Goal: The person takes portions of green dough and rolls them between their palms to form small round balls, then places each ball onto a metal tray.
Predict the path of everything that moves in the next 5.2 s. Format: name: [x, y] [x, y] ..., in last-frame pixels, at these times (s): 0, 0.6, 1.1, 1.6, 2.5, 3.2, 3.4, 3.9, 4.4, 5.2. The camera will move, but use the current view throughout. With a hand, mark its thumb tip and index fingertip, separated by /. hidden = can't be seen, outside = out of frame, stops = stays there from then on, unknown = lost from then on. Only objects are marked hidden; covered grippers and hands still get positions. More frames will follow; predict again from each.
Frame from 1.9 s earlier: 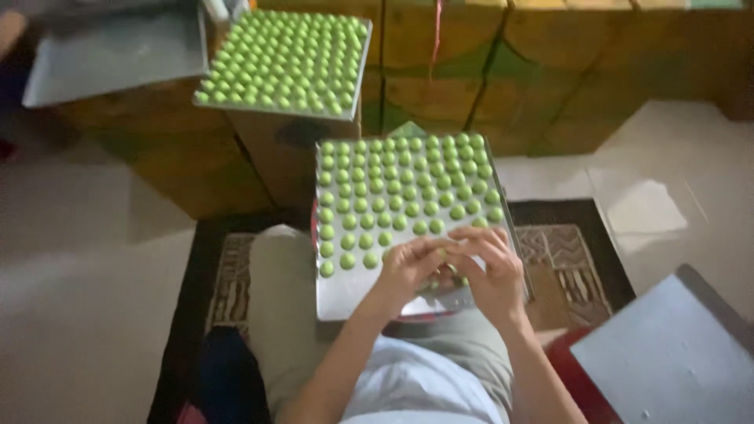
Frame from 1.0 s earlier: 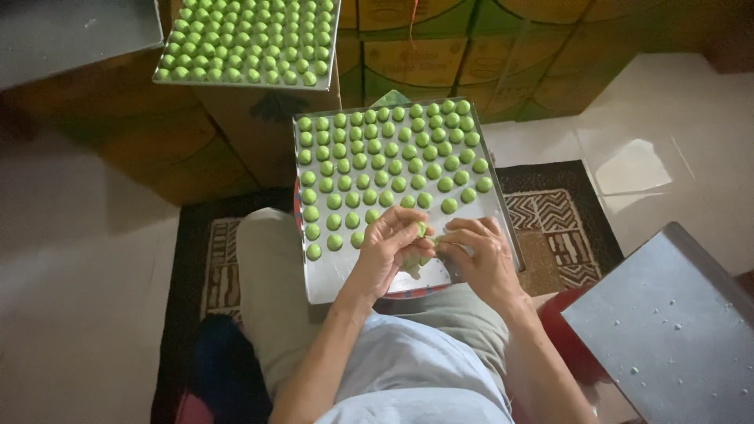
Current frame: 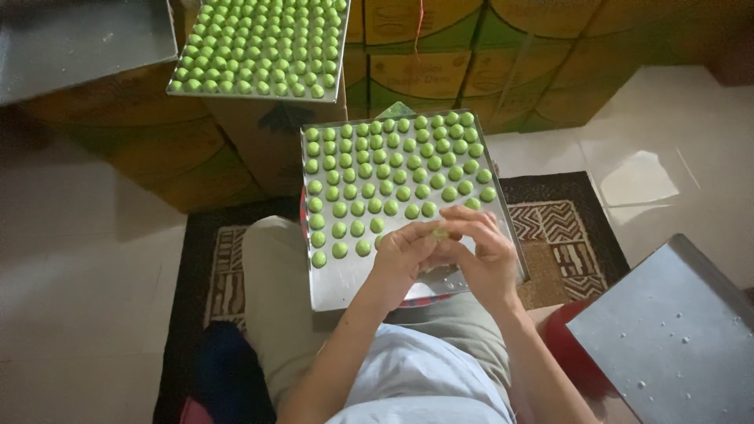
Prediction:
green dough ball: [439, 234] hidden hidden hidden hidden [387, 241] [402, 234] [402, 228] [408, 227] [414, 229]
left hand: [434, 239]/[443, 224] [408, 225]/[443, 230] [368, 214]/[430, 197] [344, 212]/[404, 188] [345, 211]/[403, 191] [345, 208]/[398, 186] [365, 214]/[409, 195] [393, 219]/[408, 220] [403, 223]/[409, 212] [407, 227]/[412, 212]
right hand: [437, 240]/[440, 222] [439, 244]/[430, 232] [393, 277]/[380, 239] [397, 271]/[377, 242] [389, 282]/[360, 256] [393, 268]/[381, 229] [401, 248]/[400, 221] [452, 230]/[451, 206] [467, 268]/[466, 258] [448, 237]/[448, 226]

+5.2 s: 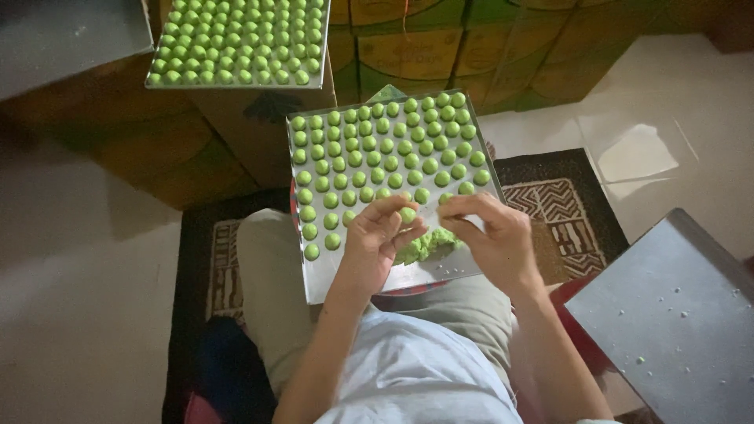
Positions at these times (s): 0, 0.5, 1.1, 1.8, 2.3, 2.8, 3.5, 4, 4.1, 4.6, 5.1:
green dough ball: [406, 216] [407, 218] hidden hidden hidden hidden [356, 255] [376, 234] [383, 229] [402, 224] [374, 248]
left hand: [399, 214]/[404, 199] [401, 221]/[406, 200] [390, 211]/[404, 208] [325, 201]/[377, 171] [334, 205]/[385, 178] [325, 203]/[377, 176] [317, 205]/[370, 176] [335, 204]/[385, 177] [343, 205]/[393, 179] [386, 216]/[411, 222] [345, 205]/[390, 183]
right hand: [440, 223]/[440, 211] [407, 224]/[408, 206] [396, 236]/[393, 216] [372, 296]/[349, 240] [358, 304]/[331, 260] [381, 266]/[356, 238] [382, 275]/[353, 254] [374, 258]/[365, 221] [382, 249]/[376, 216] [389, 245]/[394, 213] [367, 270]/[358, 236]

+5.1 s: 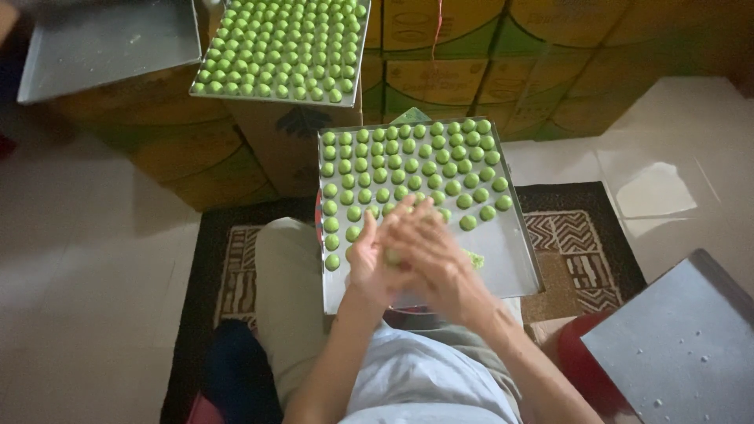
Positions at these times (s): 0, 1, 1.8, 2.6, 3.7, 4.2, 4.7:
green dough ball: [392, 256] [411, 242] [422, 219] [407, 232] hidden [399, 231] [399, 231]
lump of green dough: [472, 259] [472, 259] [472, 259] [472, 259] [445, 257] [459, 256] [456, 266]
left hand: [366, 212]/[411, 194] [383, 216]/[421, 203] [328, 207]/[348, 190] [335, 210]/[350, 195] [385, 220]/[393, 207] [459, 265]/[457, 250] [448, 262]/[450, 257]
right hand: [384, 276]/[378, 243] [405, 257]/[403, 226] [422, 232]/[422, 210] [424, 233]/[407, 231] [452, 270]/[446, 241] [466, 269]/[461, 241] [469, 263]/[465, 246]

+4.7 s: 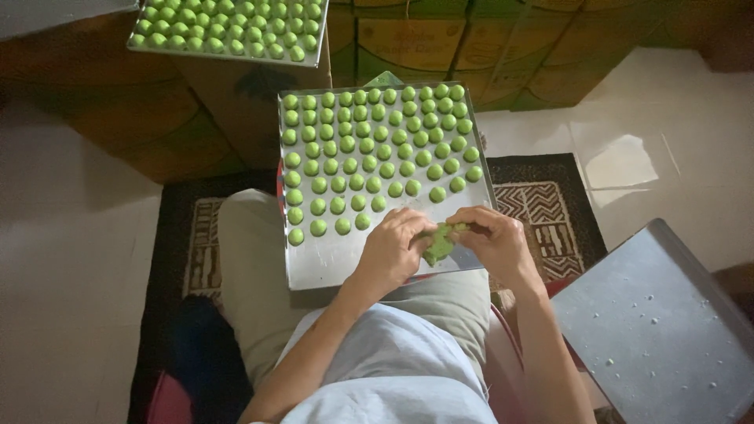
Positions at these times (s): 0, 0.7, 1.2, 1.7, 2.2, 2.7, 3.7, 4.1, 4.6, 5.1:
green dough ball: hidden [434, 224] [431, 225] [430, 229] [423, 229] [423, 231] [423, 235] [421, 234] [417, 233] hidden
lump of green dough: [439, 243] [420, 290] stops
left hand: [431, 239]/[434, 233] [444, 234]/[436, 209] [428, 228]/[436, 210] [425, 228]/[438, 203] [415, 224]/[433, 221] [429, 237]/[441, 224] [411, 228]/[443, 227] [408, 224]/[445, 208] [399, 215]/[439, 210] [363, 199]/[421, 182]
right hand: [452, 239]/[450, 223] [434, 238]/[442, 200] [431, 233]/[433, 218] [436, 234]/[429, 225] [436, 235]/[427, 224] [427, 246]/[423, 237] [432, 238]/[420, 220] [432, 237]/[420, 223] [423, 241]/[416, 220] [394, 278]/[365, 245]

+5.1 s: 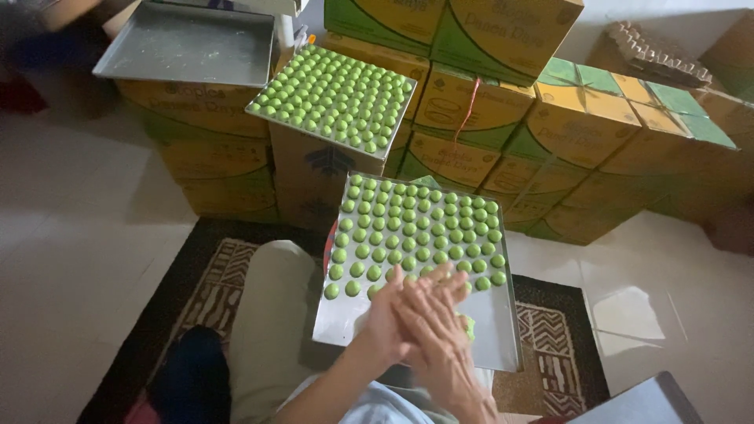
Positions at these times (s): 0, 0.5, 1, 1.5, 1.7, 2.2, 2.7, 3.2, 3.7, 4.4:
green dough ball: hidden hidden hidden hidden [396, 309] [413, 302] [429, 296] [447, 297] [442, 300] hidden
left hand: [400, 262]/[452, 262] [378, 254]/[434, 250] [379, 253]/[429, 249] [384, 261]/[439, 261] [374, 254]/[423, 248] [389, 257]/[437, 259] [407, 257]/[453, 257] [435, 282]/[448, 306] [436, 284]/[436, 314] [382, 258]/[433, 255]
right hand: [413, 338]/[396, 300] [414, 336]/[399, 300] [407, 359]/[389, 314] [403, 357]/[388, 306] [408, 345]/[394, 319] [409, 337]/[396, 305] [422, 310]/[428, 281] [429, 311]/[446, 283] [424, 315]/[446, 278] [417, 341]/[393, 304]

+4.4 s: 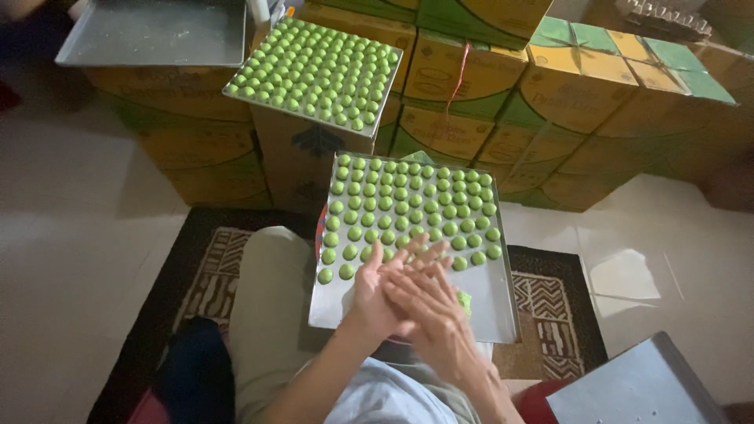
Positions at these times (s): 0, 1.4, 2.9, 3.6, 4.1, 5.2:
green dough ball: hidden [418, 274] [495, 267] stops
left hand: [374, 240]/[426, 234] [399, 243]/[440, 241] [414, 262]/[436, 259] [414, 262]/[433, 258] [415, 260]/[431, 254] [443, 280]/[450, 269]
right hand: [413, 321]/[386, 287] [415, 287]/[418, 264] [489, 272]/[499, 261] [512, 288]/[501, 271] [464, 304]/[456, 283] [479, 291]/[478, 275]

